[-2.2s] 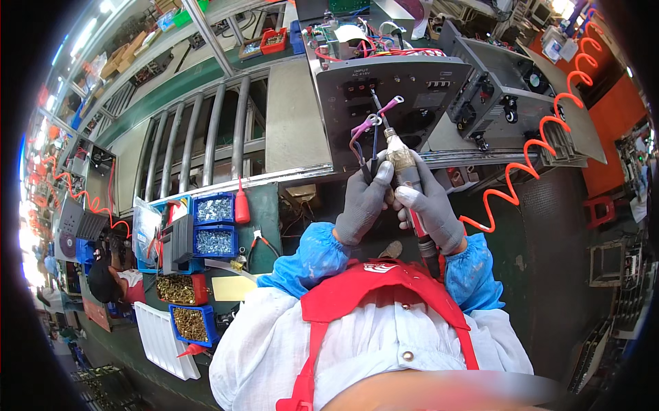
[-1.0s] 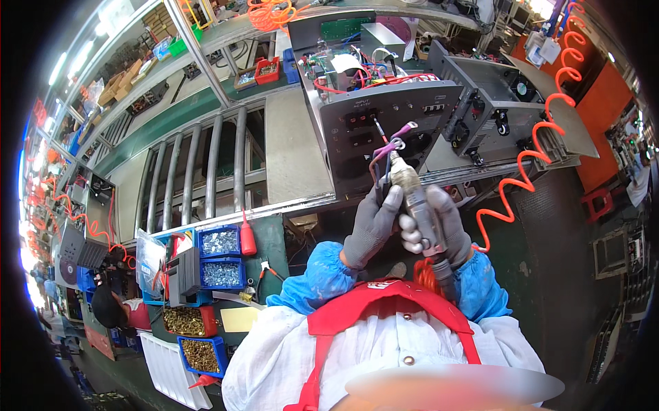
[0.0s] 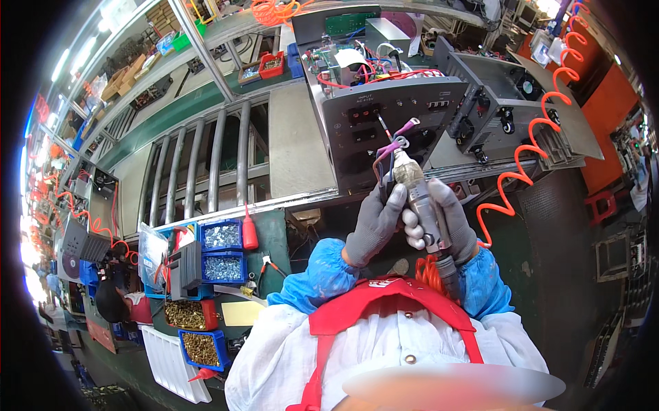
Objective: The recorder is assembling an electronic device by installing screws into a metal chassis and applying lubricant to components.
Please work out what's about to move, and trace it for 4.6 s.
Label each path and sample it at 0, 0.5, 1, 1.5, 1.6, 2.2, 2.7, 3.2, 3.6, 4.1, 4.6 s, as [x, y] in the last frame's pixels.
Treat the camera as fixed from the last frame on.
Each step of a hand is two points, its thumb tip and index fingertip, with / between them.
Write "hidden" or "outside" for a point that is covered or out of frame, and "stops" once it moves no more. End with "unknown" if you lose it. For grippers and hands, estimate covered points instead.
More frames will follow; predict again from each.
pneumatic screwdriver: [421, 200] [422, 203] [418, 225] [407, 204] [407, 204] [409, 203] [418, 200] [408, 205] [406, 240] [402, 204] [407, 201]
black power cable with pink ring terminals: [385, 185] [384, 185] [307, 157] [337, 176] [345, 177] [376, 177] [380, 182] [371, 177] [304, 161] [319, 177] [359, 179]
left hand: [403, 188]/[409, 178] [400, 189]/[408, 182] [324, 144]/[331, 143] [350, 166]/[363, 175] [363, 169]/[375, 172] [391, 174]/[400, 182] [398, 180]/[402, 173] [384, 180]/[392, 175] [321, 149]/[334, 154] [334, 169]/[347, 173] [374, 174]/[385, 168]
right hand: [435, 178]/[406, 194] [432, 185]/[407, 193] [422, 234]/[401, 203] [401, 204]/[397, 177] [401, 202]/[397, 177] [420, 191]/[395, 203] [438, 174]/[399, 187] [409, 197]/[392, 195] [411, 249]/[392, 218] [396, 205]/[389, 181] [427, 179]/[387, 198]

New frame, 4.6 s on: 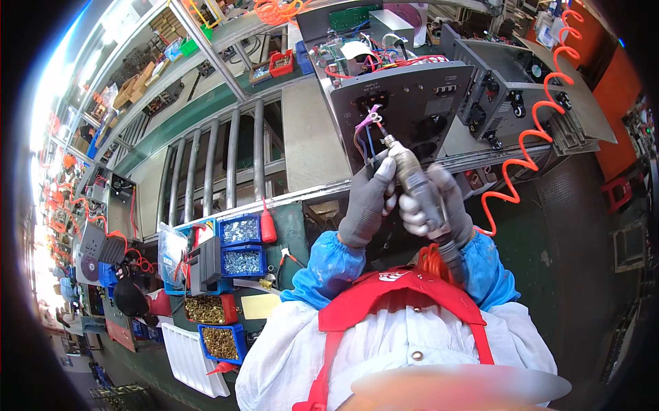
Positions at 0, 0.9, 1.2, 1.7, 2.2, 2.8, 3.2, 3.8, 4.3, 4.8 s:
pneumatic screwdriver: [418, 185] [422, 211] [425, 211] [429, 212] [428, 208] [427, 199] [427, 189] [427, 186] [424, 188] [419, 188]
black power cable with pink ring terminals: [371, 166] [344, 158] [344, 161] [356, 165] [353, 158] [373, 163] [385, 155] [360, 188] [390, 212] [396, 207]
left hand: [385, 160]/[396, 155] [335, 152]/[362, 156] [333, 157]/[358, 160] [345, 159]/[367, 165] [341, 154]/[365, 157] [365, 156]/[386, 163] [378, 146]/[398, 156] [359, 185]/[365, 185] [420, 233]/[424, 224] [426, 232]/[425, 224]
right hand: [437, 163]/[399, 183] [425, 218]/[411, 188] [428, 217]/[413, 186] [431, 217]/[416, 186] [431, 216]/[418, 185] [430, 198]/[414, 177] [424, 186]/[414, 166] [438, 174]/[417, 181] [436, 179]/[411, 187] [417, 180]/[406, 169]

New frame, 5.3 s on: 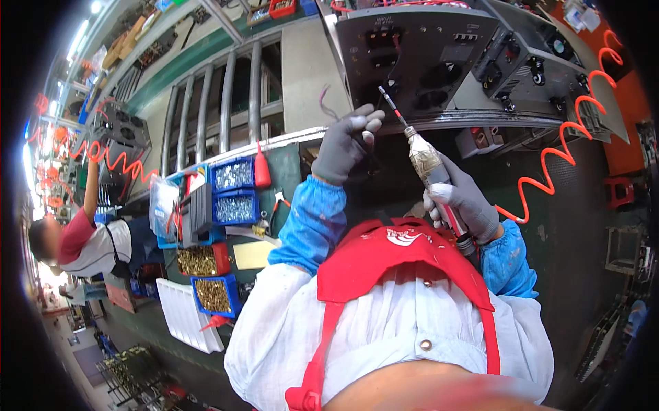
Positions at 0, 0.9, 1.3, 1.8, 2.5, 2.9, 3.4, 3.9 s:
pneumatic screwdriver: [433, 177] [432, 200] [446, 194] [446, 172] [429, 165] [433, 159] [433, 134] [429, 129]
black power cable with pink ring terminals: [355, 132] [357, 126] [360, 121] [364, 108] [366, 102] [375, 94] [382, 74] [389, 73]
left hand: [358, 117]/[367, 108] [359, 111]/[376, 118] [367, 111]/[375, 117] [360, 93]/[357, 82] [369, 84]/[382, 110] [378, 79]/[395, 104] [381, 54]/[402, 81] [387, 54]/[406, 77]
right hand: [432, 189]/[423, 155] [428, 218]/[421, 177] [462, 175]/[432, 191] [457, 173]/[432, 158] [435, 184]/[419, 146] [440, 173]/[423, 142] [434, 134]/[418, 120] [428, 122]/[415, 121]

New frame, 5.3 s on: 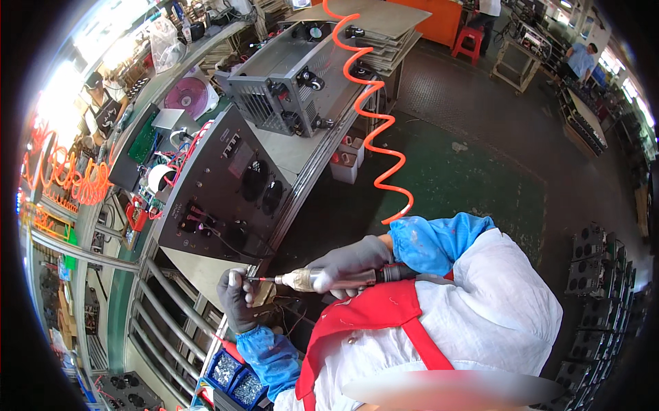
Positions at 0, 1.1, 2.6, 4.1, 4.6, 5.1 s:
pneumatic screwdriver: [327, 279] [286, 247] [263, 265] [267, 62] stops
black power cable with pink ring terminals: [242, 257] [236, 250] [223, 228] [272, 170] stops
metal chassis with circuit boards: [201, 180] [201, 180] [201, 180] [191, 172] [181, 169] [175, 157]
left hand: [231, 272]/[241, 273] [202, 227]/[209, 223] [203, 220]/[212, 221] [195, 231]/[173, 245] [202, 219]/[180, 244] [118, 174]/[116, 172]
right hand: [317, 288]/[312, 289] [285, 261]/[272, 242] [248, 273]/[250, 261] [260, 75]/[256, 57] [216, 103]/[207, 96] [194, 129]/[190, 123]

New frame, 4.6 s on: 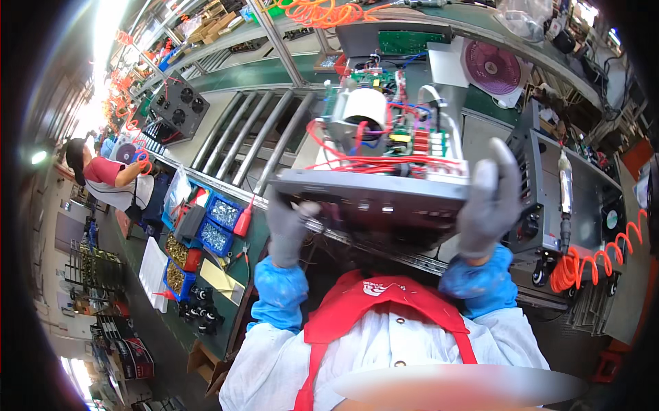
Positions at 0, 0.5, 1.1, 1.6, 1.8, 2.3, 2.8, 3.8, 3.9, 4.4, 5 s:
metal chassis with circuit boards: [383, 139] [390, 102] [406, 116] [364, 171] [371, 176] [370, 196] [380, 181] [376, 160] [383, 155] [390, 143] [372, 169]
left hand: [321, 206]/[294, 173] [347, 36]/[352, 30] [344, 34]/[348, 29] [239, 96]/[240, 86] [225, 133]/[229, 125] [266, 181]/[267, 174] [265, 179]/[267, 179] [270, 137]/[276, 128] [277, 124]/[282, 120] [292, 113]/[294, 113] [273, 141]/[275, 141]
right hand: [488, 165]/[496, 143] [433, 151]/[442, 135] [331, 183]/[363, 182] [429, 286]/[449, 276] [391, 274]/[399, 272] [404, 287]/[410, 287] [416, 292]/[416, 292] [484, 227]/[479, 223] [495, 209]/[487, 208] [495, 191]/[492, 200] [486, 213]/[484, 211]

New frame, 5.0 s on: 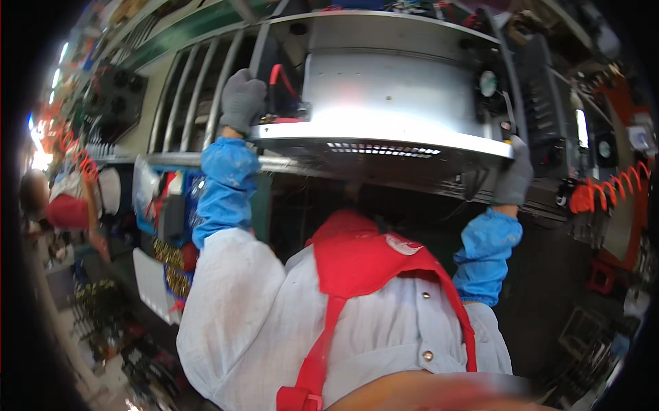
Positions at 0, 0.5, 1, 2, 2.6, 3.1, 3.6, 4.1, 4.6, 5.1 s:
metal chassis with circuit boards: [383, 95] [392, 110] [354, 87] stops
red squeeze bottle: [239, 181] [239, 181] [244, 168] [363, 95] [332, 119] [326, 121] [328, 121] [324, 124] [312, 128] [329, 116]
left hand: [259, 82]/[258, 81] [215, 150]/[211, 154] [255, 182]/[244, 174] [274, 113]/[269, 98] [269, 111]/[269, 100] stops
right hand: [517, 139]/[511, 135] [529, 157]/[519, 150] [520, 162]/[537, 151] [365, 109]/[369, 72] [335, 130]/[336, 104] [329, 130]/[331, 106] [331, 131]/[333, 107] [327, 133]/[330, 110] [322, 140]/[311, 116] [340, 127]/[324, 98]

